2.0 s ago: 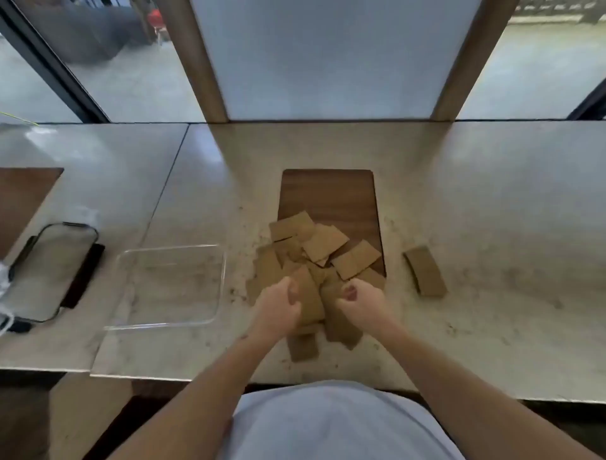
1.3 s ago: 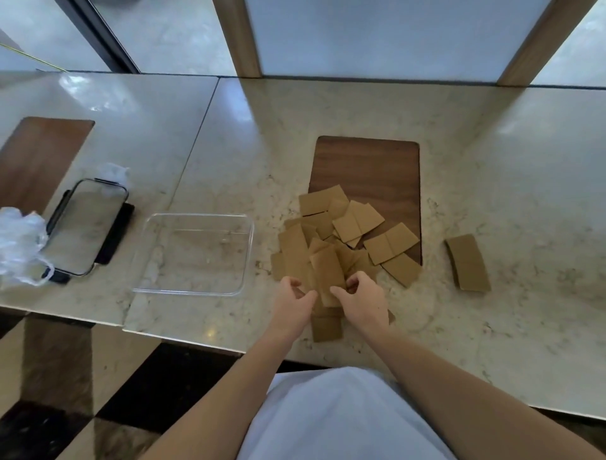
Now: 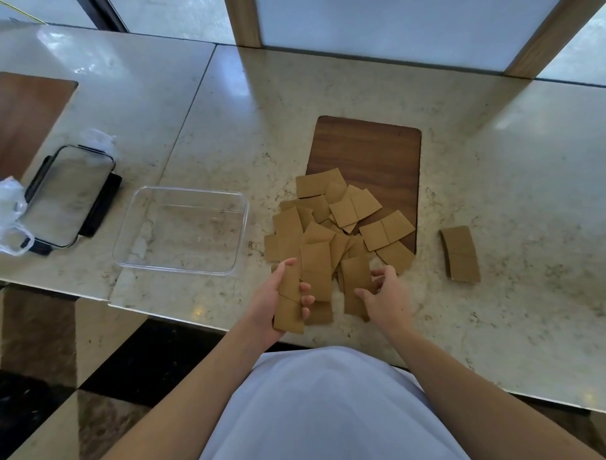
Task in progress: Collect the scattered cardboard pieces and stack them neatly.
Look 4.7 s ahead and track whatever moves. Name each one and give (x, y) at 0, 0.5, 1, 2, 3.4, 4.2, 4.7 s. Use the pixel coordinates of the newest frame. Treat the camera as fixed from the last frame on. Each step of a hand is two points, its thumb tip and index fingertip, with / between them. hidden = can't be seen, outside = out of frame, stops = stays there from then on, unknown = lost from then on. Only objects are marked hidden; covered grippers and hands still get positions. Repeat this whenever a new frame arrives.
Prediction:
stack of brown cardboard sleeves: (289, 300) (289, 307) (250, 318) (262, 315) (247, 304) (265, 306) (280, 308)
brown cardboard sleeve: hidden hidden hidden hidden (285, 276) (289, 289) (292, 295)
left hand: (289, 264)/(302, 263) (306, 265)/(307, 265) (244, 285)/(254, 281) (264, 286)/(270, 277) (237, 266)/(254, 267) (280, 276)/(288, 272) (294, 304)/(303, 287)
right hand: (354, 287)/(368, 278) (319, 275)/(317, 289) (272, 287)/(286, 269) (288, 260)/(294, 273) (281, 263)/(306, 258) (299, 270)/(299, 283) (306, 280)/(307, 285)

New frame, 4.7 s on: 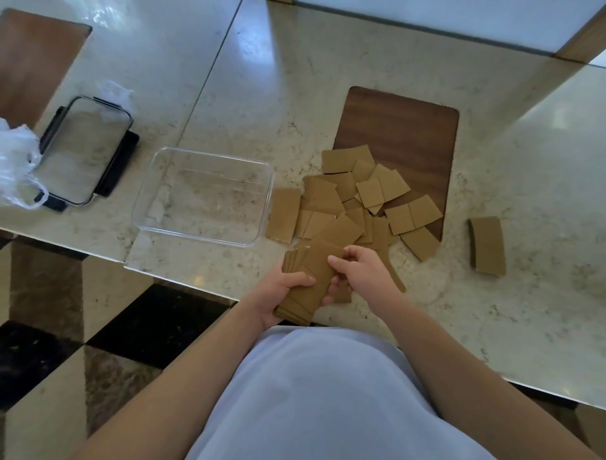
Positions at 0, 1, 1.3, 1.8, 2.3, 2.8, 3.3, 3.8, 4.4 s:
stack of brown cardboard sleeves: (303, 285) (280, 294) (305, 288) (316, 275) (318, 272) (330, 267) (324, 274) (360, 247) (358, 233)
brown cardboard sleeve: hidden hidden hidden (376, 257) (390, 262) hidden hidden hidden hidden
left hand: (319, 282)/(326, 265) (292, 269)/(295, 262) (326, 259)/(325, 259) (330, 245)/(332, 236) (325, 234)/(332, 239) (315, 220)/(343, 232) (342, 252)/(337, 241) (372, 218)/(367, 216) (366, 192)/(370, 205)
right hand: (330, 259)/(331, 264) (329, 273)/(341, 277) (363, 264)/(359, 274) (368, 247)/(395, 252) (403, 255)/(398, 261) (368, 256)/(377, 255) (372, 279)/(387, 278) (390, 220)/(374, 237) (403, 209)/(425, 207)

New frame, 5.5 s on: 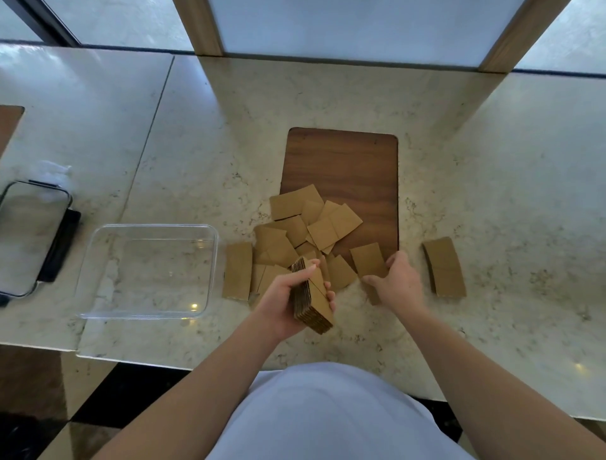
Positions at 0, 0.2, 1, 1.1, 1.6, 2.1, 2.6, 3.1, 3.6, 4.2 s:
stack of brown cardboard sleeves: (312, 297) (311, 303) (299, 303) (285, 307) (269, 324) (292, 311) (250, 347) (227, 360) (260, 330) (281, 329)
brown cardboard sleeve: hidden hidden hidden hidden hidden hidden (269, 304) (255, 307) (289, 295) (314, 293)
left hand: (323, 272)/(325, 265) (322, 280)/(326, 270) (310, 271)/(321, 262) (290, 271)/(302, 267) (273, 293)/(281, 281) (295, 281)/(306, 272) (257, 330)/(260, 299) (234, 334)/(241, 319) (269, 308)/(274, 291) (294, 313)/(298, 299)
right hand: (365, 274)/(386, 265) (373, 262)/(378, 261) (320, 253)/(329, 249) (320, 257)/(331, 242) (310, 271)/(324, 261) (334, 271)/(331, 282) (296, 300)/(302, 303) (265, 301)/(281, 290) (297, 284)/(298, 285) (312, 307)/(316, 289)

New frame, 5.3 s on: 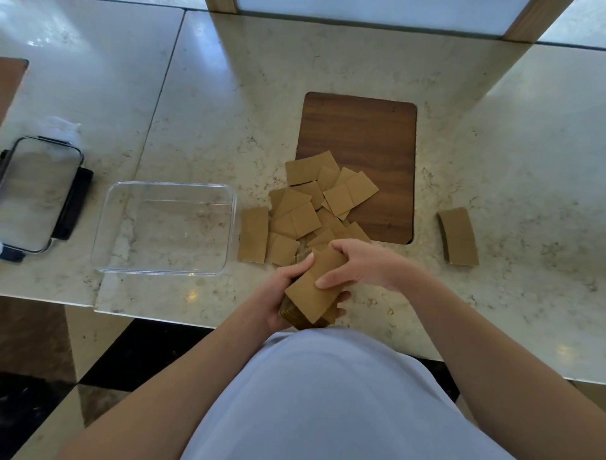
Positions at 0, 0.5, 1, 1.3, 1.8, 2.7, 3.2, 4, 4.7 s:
stack of brown cardboard sleeves: (307, 299) (260, 298) (233, 328) (252, 314) (260, 315) (256, 304) (257, 303) (275, 298) (282, 299)
brown cardboard sleeve: (253, 234) (253, 234) (253, 234) (253, 234) (253, 234) (279, 265) hidden hidden hidden
brown cardboard sleeve: hidden hidden (268, 221) (282, 237) (268, 305) hidden hidden hidden hidden
left hand: (325, 259)/(346, 269) (260, 269)/(271, 250) (229, 296)/(237, 283) (254, 284)/(264, 275) (260, 272)/(294, 281) (257, 272)/(267, 268) (259, 277)/(265, 257) (282, 276)/(294, 278) (278, 263)/(286, 258)
right hand: (315, 285)/(319, 266) (272, 213)/(286, 208) (248, 238)/(262, 196) (272, 234)/(289, 220) (254, 304)/(271, 272) (284, 256)/(288, 251) (293, 262)/(299, 243) (285, 277)/(285, 276) (330, 259)/(343, 265)

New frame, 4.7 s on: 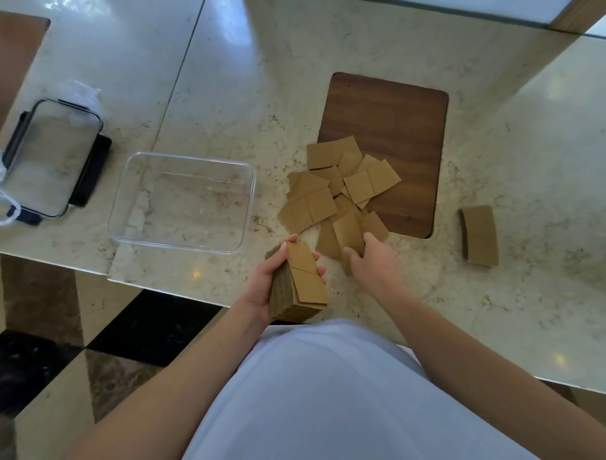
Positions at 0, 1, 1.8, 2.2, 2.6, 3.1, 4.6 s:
stack of brown cardboard sleeves: (297, 283) (280, 270) (296, 281) (294, 270) (292, 263) (306, 259) (320, 260)
brown cardboard sleeve: (308, 210) (308, 210) (318, 218) (325, 239) (338, 233) (322, 250) hidden
left hand: (295, 246)/(304, 242) (276, 236)/(285, 233) (300, 248)/(303, 244) (294, 240)/(293, 232) (295, 232)/(294, 226) (309, 234)/(316, 237) (329, 238)/(329, 236)
right hand: (346, 248)/(359, 255) (301, 215)/(332, 203) (335, 225)/(316, 199) (325, 225)/(329, 223) (346, 223)/(346, 233) (314, 232)/(318, 245) (353, 238)/(358, 245)

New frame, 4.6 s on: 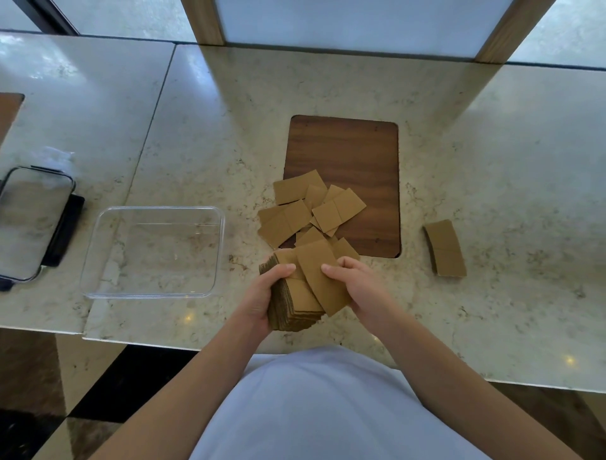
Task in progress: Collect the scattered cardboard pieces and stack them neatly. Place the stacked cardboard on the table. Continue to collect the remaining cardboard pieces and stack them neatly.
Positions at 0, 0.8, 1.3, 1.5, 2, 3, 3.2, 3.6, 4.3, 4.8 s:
stack of brown cardboard sleeves: (293, 292) (303, 273) (300, 283) (309, 283) (363, 266) (454, 241) (458, 242) stops
brown cardboard sleeve: hidden hidden hidden hidden hidden (343, 251) (343, 251) (343, 251) (318, 247) (279, 280)
left hand: (297, 270)/(300, 267) (327, 258)/(308, 231) (297, 254)/(296, 234) (307, 254)/(308, 230) (371, 240)/(364, 225) (455, 222)/(455, 228) (458, 226)/(461, 230) (460, 225)/(448, 231) (282, 274)/(295, 275) (284, 257)/(294, 253)
right hand: (321, 266)/(326, 273) (325, 260)/(318, 267) (328, 290)/(345, 337) (375, 237)/(376, 251) (364, 248)/(361, 255) (444, 229)/(449, 229) (451, 228)/(461, 222) (457, 231)/(454, 229) (315, 255)/(334, 248) (316, 258)/(312, 265)

